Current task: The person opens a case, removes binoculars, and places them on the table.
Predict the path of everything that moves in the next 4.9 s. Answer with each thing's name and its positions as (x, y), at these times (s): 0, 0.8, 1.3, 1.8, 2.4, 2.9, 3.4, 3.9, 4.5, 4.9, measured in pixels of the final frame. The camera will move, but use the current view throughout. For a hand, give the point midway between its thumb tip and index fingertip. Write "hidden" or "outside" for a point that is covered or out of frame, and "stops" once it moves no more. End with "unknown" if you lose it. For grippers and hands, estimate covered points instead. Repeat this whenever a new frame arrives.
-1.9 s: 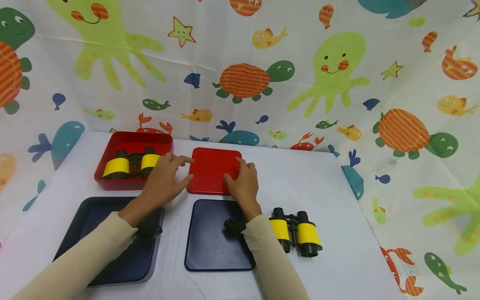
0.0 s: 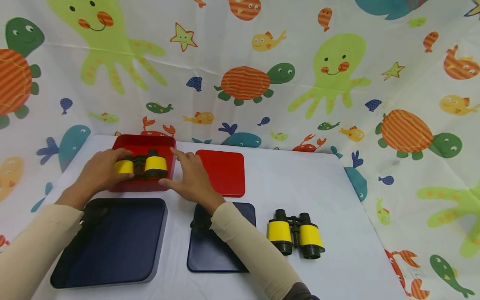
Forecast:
yellow and black binoculars: (139, 166) (144, 163) (143, 164) (143, 164) (142, 164) (141, 160) (143, 147) (163, 148) (194, 153) (209, 156)
left hand: (125, 166) (130, 162) (122, 164) (113, 167) (113, 168) (111, 163) (112, 150) (134, 152) (167, 157) (184, 160)
right hand: (159, 165) (150, 159) (152, 159) (152, 162) (154, 162) (153, 157) (157, 145) (177, 147) (207, 154) (223, 158)

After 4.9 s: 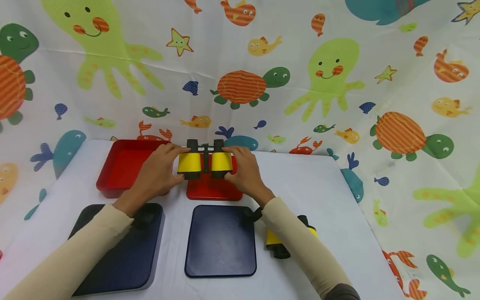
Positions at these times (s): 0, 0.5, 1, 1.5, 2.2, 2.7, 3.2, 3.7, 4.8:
yellow and black binoculars: (205, 160) (220, 164) (231, 168) (240, 170) (252, 172) (258, 173) (262, 174) (270, 177) (281, 180)
left hand: (180, 164) (197, 168) (210, 170) (219, 171) (232, 173) (238, 173) (243, 175) (251, 177) (263, 178)
right hand: (220, 161) (234, 166) (245, 170) (253, 172) (264, 174) (270, 174) (274, 176) (282, 179) (292, 181)

